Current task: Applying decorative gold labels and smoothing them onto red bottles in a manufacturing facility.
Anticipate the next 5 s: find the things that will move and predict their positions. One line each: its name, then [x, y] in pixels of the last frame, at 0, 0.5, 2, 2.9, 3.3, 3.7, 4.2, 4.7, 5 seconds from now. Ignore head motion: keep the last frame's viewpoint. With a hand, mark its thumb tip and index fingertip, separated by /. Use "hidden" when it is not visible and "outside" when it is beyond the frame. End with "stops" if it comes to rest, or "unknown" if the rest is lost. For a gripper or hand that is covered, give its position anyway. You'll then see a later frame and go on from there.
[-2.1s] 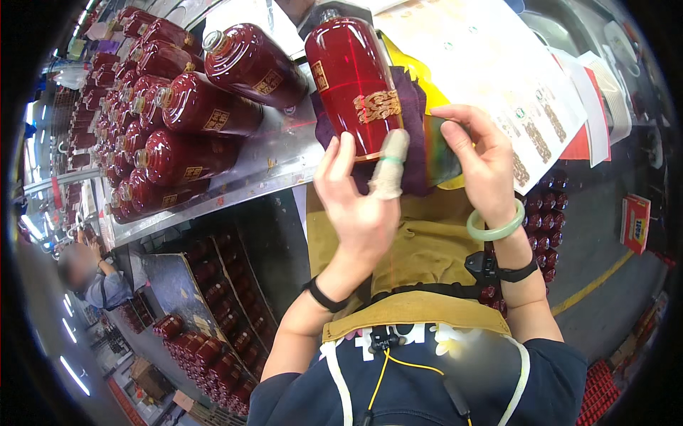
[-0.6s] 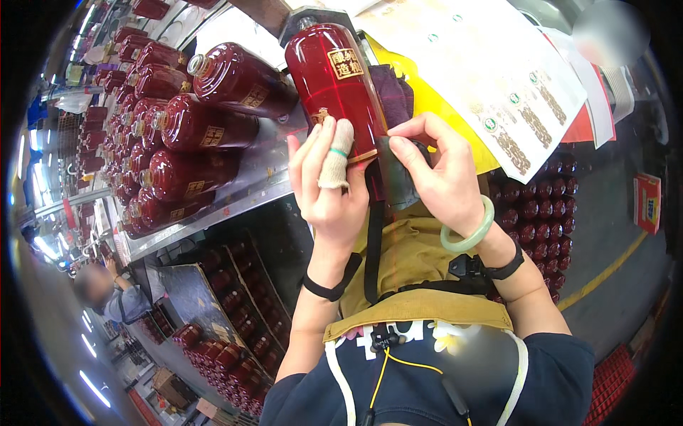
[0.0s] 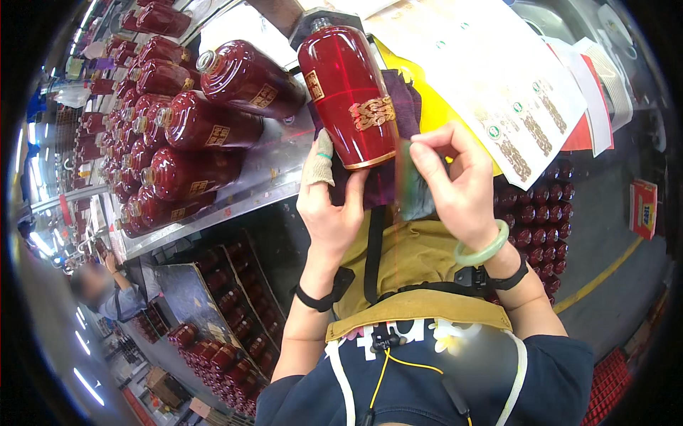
red bottle with gold labels: hidden hidden hidden [154, 259] [346, 166] [367, 98] [351, 97] [348, 101] [343, 103]
dark green scraper card: [414, 181] [488, 148] hidden hidden hidden hidden hidden hidden hidden
white backing sheet: [592, 101] [592, 101] [592, 101] [592, 101] [592, 101] [592, 101] [592, 101] [577, 84] [566, 75]
left hand: [359, 171]/[330, 135] [348, 73]/[346, 75] [263, 233]/[252, 216] [164, 253]/[148, 255] [318, 182]/[331, 143] [334, 105]/[343, 93] [391, 172]/[319, 107] [376, 169]/[317, 108] [370, 169]/[312, 119]
right hand: [415, 149]/[417, 147] [488, 112]/[472, 110] [513, 236]/[515, 235] [575, 150]/[577, 132] [369, 243]/[378, 117] [379, 178]/[393, 61] [546, 58]/[548, 50] [571, 62]/[573, 54] [568, 48]/[570, 47]

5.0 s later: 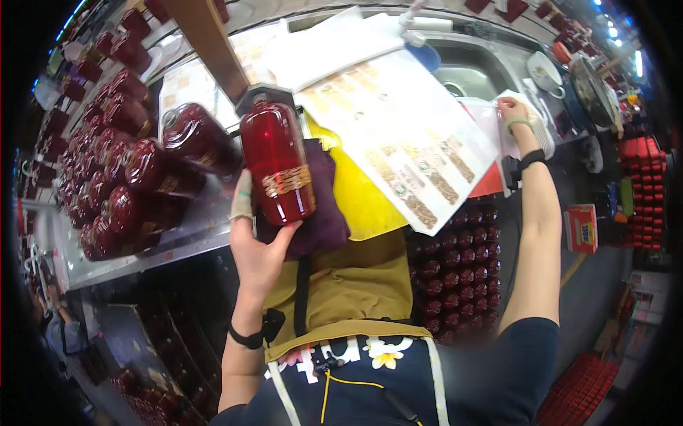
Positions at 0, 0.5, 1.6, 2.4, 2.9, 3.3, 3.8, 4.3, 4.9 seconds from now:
dark green scraper card: hidden hidden [351, 210] [351, 210] [350, 209] [367, 203] stops
white backing sheet: [491, 128] [490, 148] stops
right hand: [496, 103]/[498, 101] [421, 168]/[422, 165] [318, 210]/[329, 209] [318, 211]/[327, 210] [316, 210]/[327, 210] [335, 205]/[344, 205] [329, 206]/[339, 207] [336, 205]/[343, 205] [330, 208]/[340, 209]

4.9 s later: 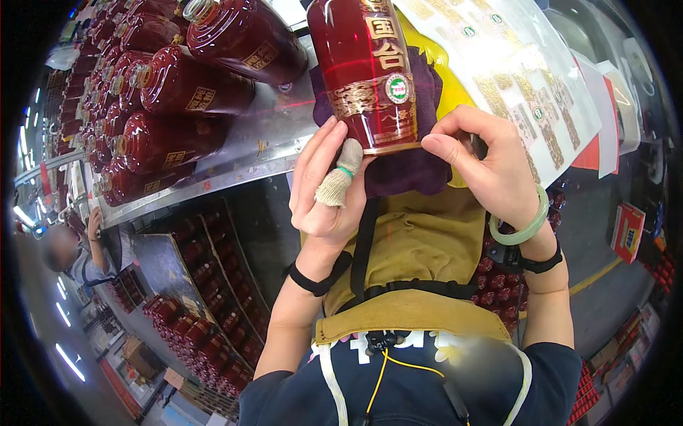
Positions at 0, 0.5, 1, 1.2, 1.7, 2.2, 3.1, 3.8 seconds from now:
thin gold strip: [395, 148] [411, 143] [404, 144] [405, 143] [406, 143] [402, 144] [411, 140] [392, 146]
left hand: [365, 147]/[347, 126] [378, 147]/[381, 138] [366, 150]/[366, 136] [377, 143]/[379, 131] [372, 148]/[382, 138] [364, 149]/[359, 132] [378, 143]/[384, 132] [371, 146]/[360, 126]

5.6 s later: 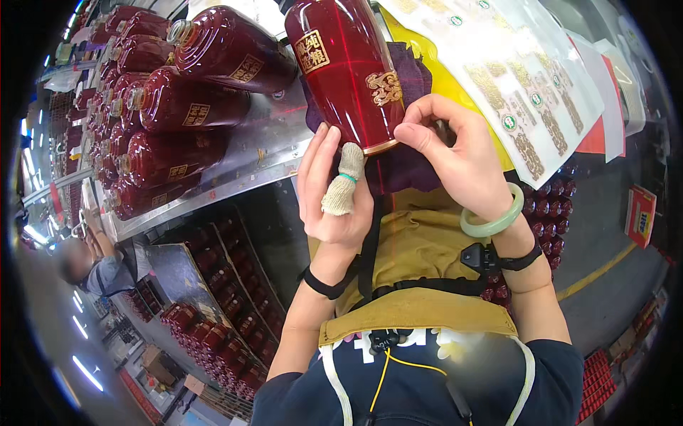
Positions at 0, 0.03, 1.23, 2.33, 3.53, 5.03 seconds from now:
dark green scraper card: [443, 132] [443, 132] [408, 165] [411, 174] [439, 146] hidden
thin gold strip: [380, 147] [380, 147] [374, 140] [360, 143] [367, 141] hidden
left hand: [350, 152]/[331, 132] [350, 153]/[330, 132] [371, 142]/[351, 99] [350, 141]/[316, 108] [342, 44]/[340, 41] [404, 207]/[423, 176]
right hand: [397, 130]/[403, 130] [398, 129]/[403, 130] [415, 129]/[415, 122] [416, 135]/[417, 131] [441, 117]/[437, 107] [482, 229]/[477, 230]

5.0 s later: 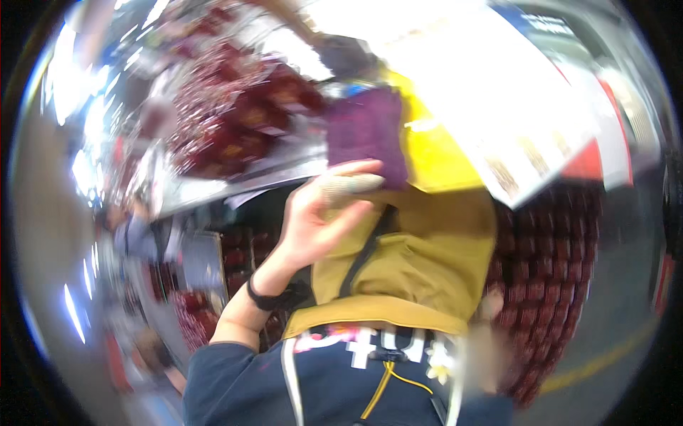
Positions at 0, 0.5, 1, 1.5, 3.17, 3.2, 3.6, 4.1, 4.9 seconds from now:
red bottle with gold labels: hidden [155, 151] [171, 140] [127, 222] [346, 114] [346, 115] [337, 115] [333, 114] [324, 117]
white backing sheet: hidden hidden hidden hidden [576, 85] [579, 90] [586, 108] hidden hidden
left hand: [363, 207]/[375, 182] [150, 191]/[142, 192] [181, 135]/[177, 133] [134, 227]/[127, 228] [356, 167]/[316, 112] [355, 168]/[316, 113] [350, 167]/[310, 118] [339, 161]/[305, 114] [331, 165]/[296, 122]
right hand: [493, 285]/[489, 286] [552, 232]/[553, 232] [579, 269]/[582, 268] [547, 146]/[549, 125] [558, 99]/[563, 98] [579, 97]/[583, 98] [572, 78]/[578, 81] unknown

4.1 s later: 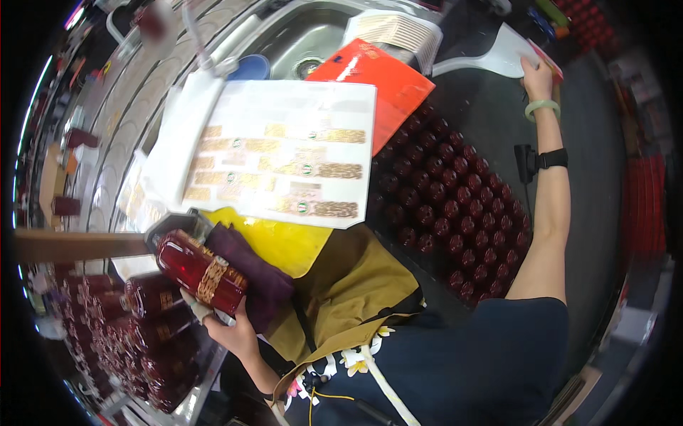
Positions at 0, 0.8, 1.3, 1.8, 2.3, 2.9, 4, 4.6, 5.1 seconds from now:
red bottle with gold labels: [202, 273] [198, 280] [202, 272] [204, 271] [205, 272] [207, 273] [208, 260] stops
sheet of thin gold strips: [395, 37] [395, 37] [379, 9] [373, 47] [364, 66] [352, 84] stops
left hand: [236, 298]/[186, 289] [235, 306]/[186, 299] [239, 300]/[190, 292] [242, 295]/[189, 290] [244, 296]/[193, 291] [250, 294]/[197, 293] [238, 301]/[206, 291] unknown
right hand: [520, 56]/[524, 57] [439, 62]/[425, 71] outside [430, 55]/[422, 57] [374, 36]/[379, 35] [368, 21]/[372, 23] [252, 283]/[259, 278] stops

